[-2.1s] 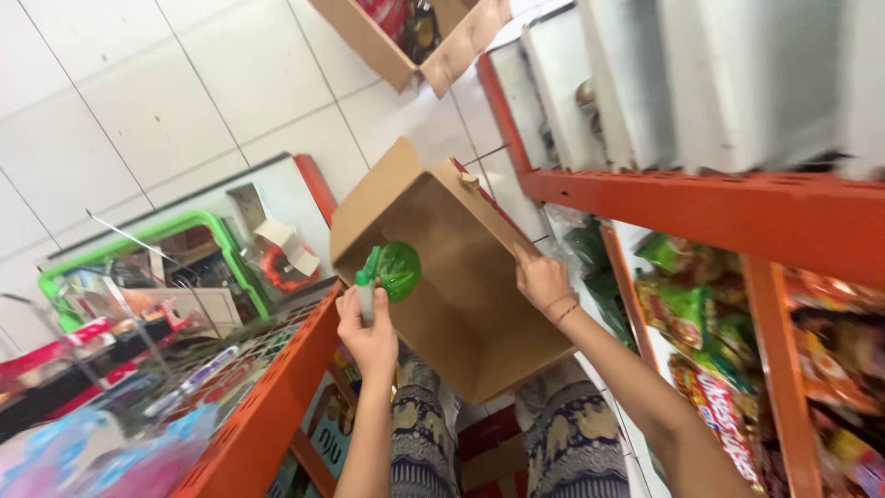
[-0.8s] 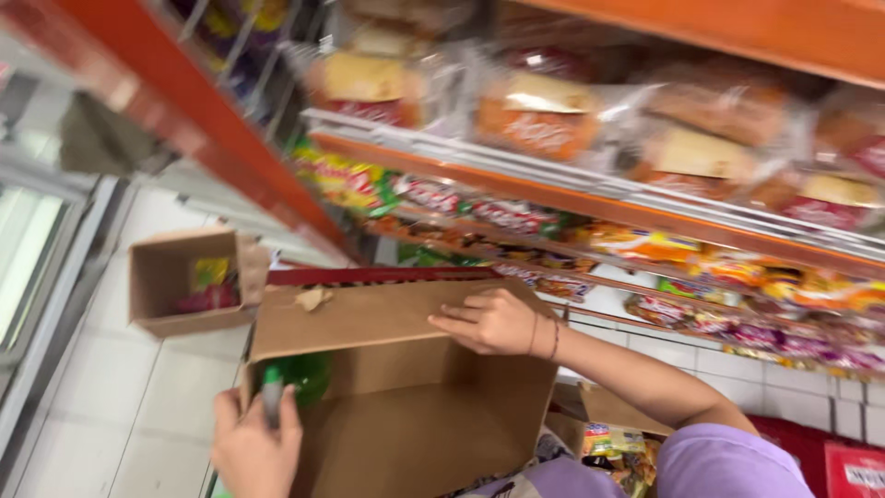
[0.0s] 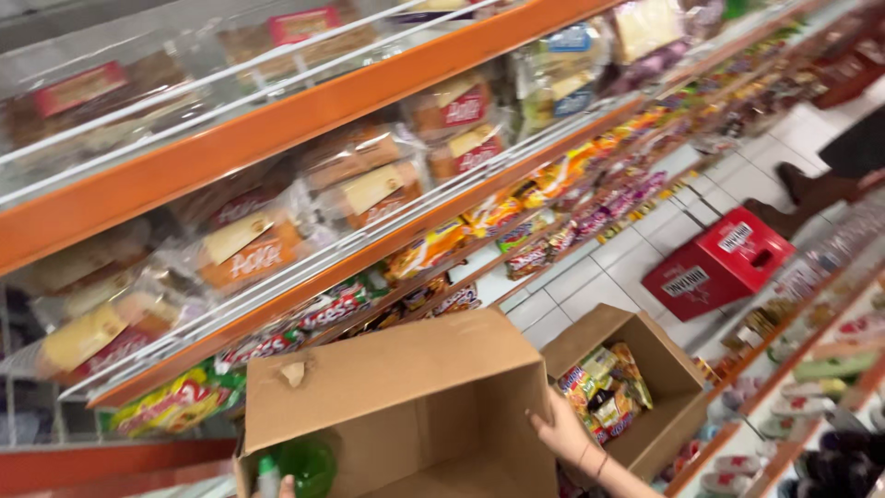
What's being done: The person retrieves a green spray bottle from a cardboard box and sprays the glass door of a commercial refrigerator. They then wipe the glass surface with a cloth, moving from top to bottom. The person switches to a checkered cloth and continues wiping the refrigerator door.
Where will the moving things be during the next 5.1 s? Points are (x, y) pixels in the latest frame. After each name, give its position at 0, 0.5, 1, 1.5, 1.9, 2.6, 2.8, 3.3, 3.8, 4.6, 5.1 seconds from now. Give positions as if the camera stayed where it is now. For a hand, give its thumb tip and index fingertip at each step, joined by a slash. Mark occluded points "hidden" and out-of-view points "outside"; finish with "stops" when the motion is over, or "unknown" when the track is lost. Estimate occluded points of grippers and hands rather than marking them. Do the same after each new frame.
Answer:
large empty cardboard box: (401, 422) (527, 457) outside outside outside outside outside (636, 494) (636, 494) (636, 494) hidden
green spray bottle: (295, 470) (397, 429) (603, 390) (635, 390) (592, 429) (573, 405) (562, 396) (578, 406) (610, 466) outside outside
left hand: (300, 456)/(283, 449) (387, 427)/(367, 416) (609, 378)/(586, 356) (637, 376)/(625, 358) (607, 416)/(588, 394) (576, 396)/(564, 382) (567, 391)/(557, 376) (581, 408)/(573, 399) (613, 461)/(606, 455) outside outside
right hand: (528, 413)/(529, 384) (650, 423)/(650, 395) outside outside outside outside outside (620, 489)/(644, 476) outside/(641, 441) outside outside

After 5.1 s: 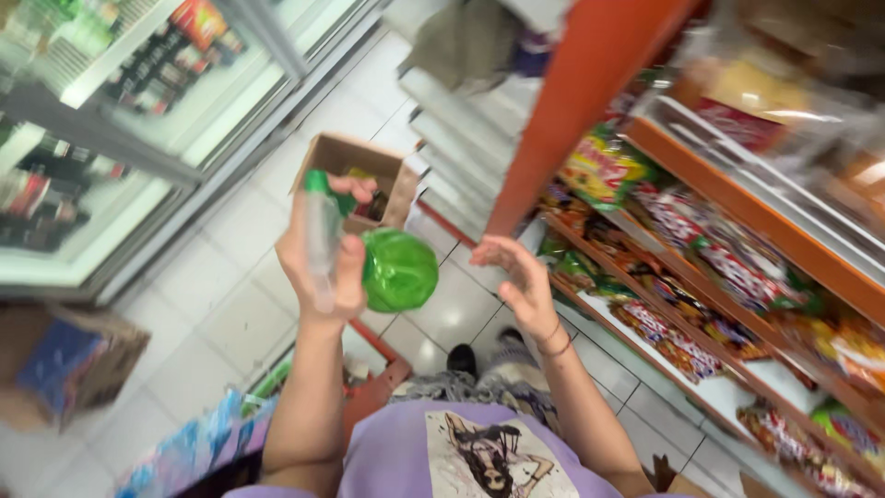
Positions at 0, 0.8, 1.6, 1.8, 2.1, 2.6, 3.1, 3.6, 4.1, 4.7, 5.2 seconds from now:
green spray bottle: (376, 260) outside outside outside outside outside outside outside outside outside outside
left hand: (349, 235)/(347, 186) (57, 111)/(36, 110) outside outside outside outside outside outside outside outside outside
right hand: (500, 287)/(485, 240) (209, 115)/(188, 104) outside outside outside outside outside outside outside outside outside

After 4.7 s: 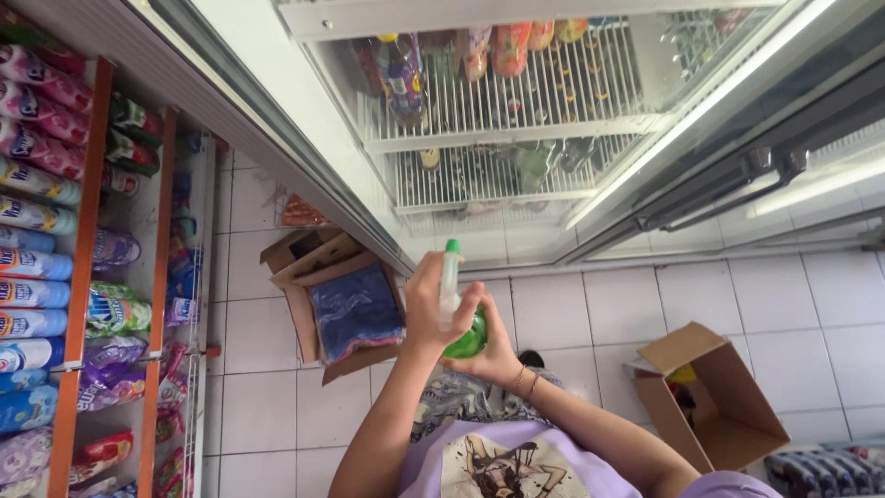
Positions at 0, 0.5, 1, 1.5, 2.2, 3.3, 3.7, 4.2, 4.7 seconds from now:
green spray bottle: (460, 321) (504, 326) (492, 316) (777, 423) outside outside stops
left hand: (480, 283)/(459, 262) (534, 304)/(517, 282) (508, 294)/(493, 273) (738, 476)/(800, 399) outside outside outside outside outside
right hand: (445, 364)/(466, 296) (475, 364)/(502, 310) (474, 356)/(488, 300) (679, 415)/(758, 407) outside outside outside outside outside

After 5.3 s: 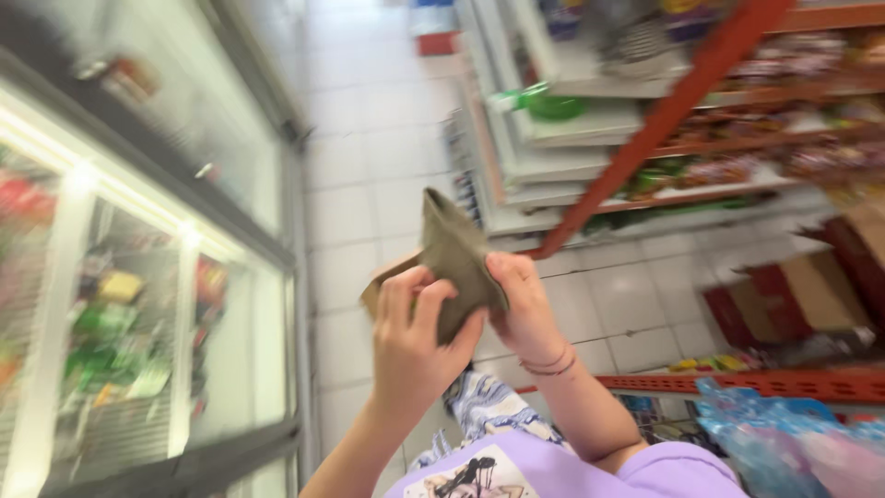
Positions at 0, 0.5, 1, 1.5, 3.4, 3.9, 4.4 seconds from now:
olive-brown cloth: (456, 266) (225, 361) outside outside hidden hidden hidden
left hand: (482, 314)/(448, 290) (201, 476)/(160, 466) outside unknown
right hand: (495, 256)/(470, 263) (244, 369)/(247, 396) outside outside unknown

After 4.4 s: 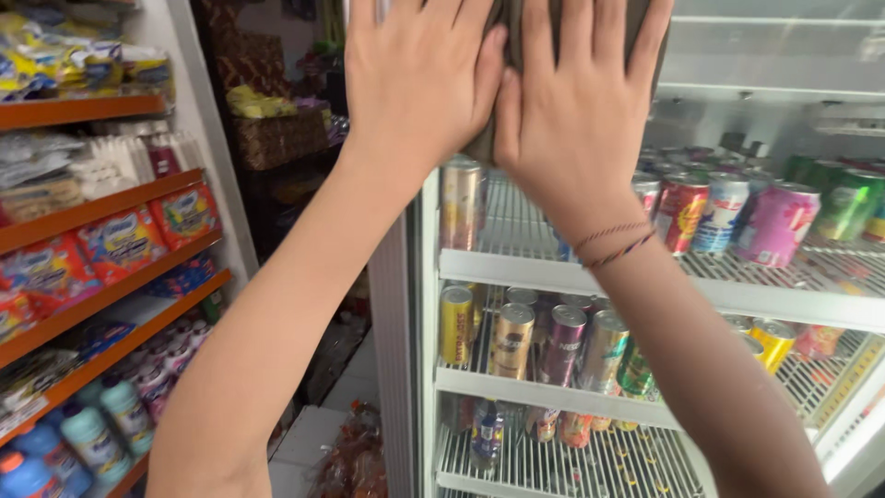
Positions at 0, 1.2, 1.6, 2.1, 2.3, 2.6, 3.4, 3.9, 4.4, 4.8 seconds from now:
olive-brown cloth: (509, 48) (457, 379) (544, 245) (462, 443) (473, 422) (568, 258) (557, 361) (512, 479) (490, 417) outside
left hand: (482, 46)/outside (452, 395)/(455, 354) (535, 276)/(545, 221) (465, 455)/(468, 425) (478, 430)/(481, 397) (564, 267)/(578, 229) unknown
right hand: (505, 74)/outside (462, 413)/(480, 372) (546, 283)/(575, 241) (467, 471)/(475, 441) (483, 449)/(490, 420) (576, 279)/(608, 245) (571, 381)/(595, 368) (515, 496)/(531, 465) (489, 439)/(515, 412) outside

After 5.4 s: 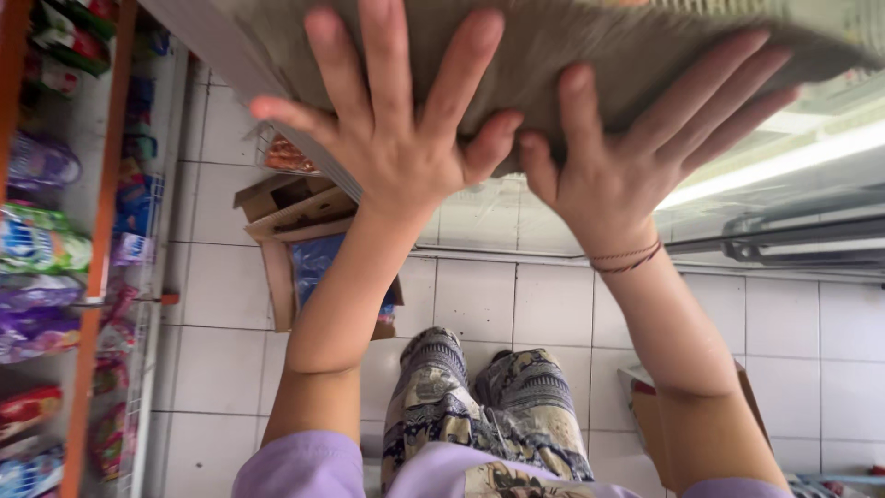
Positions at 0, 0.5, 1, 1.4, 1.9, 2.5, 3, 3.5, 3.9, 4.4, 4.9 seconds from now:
olive-brown cloth: (546, 69) (435, 135) (433, 184) (456, 178) outside outside (795, 102) outside (782, 187) (720, 166) (514, 213)
left hand: (504, 125)/(478, 23) (432, 154)/(400, 114) (437, 191)/(413, 164) (502, 182)/(445, 143) (808, 254)/outside unknown
right hand: (537, 147)/(578, 75) (453, 168)/(457, 139) (456, 204)/(451, 183) (550, 247)/(567, 229) (811, 283)/(866, 277) outside (847, 251)/outside (806, 250)/(874, 254) (777, 258)/(828, 261) (679, 256)/(715, 248) (609, 259)/(632, 248)

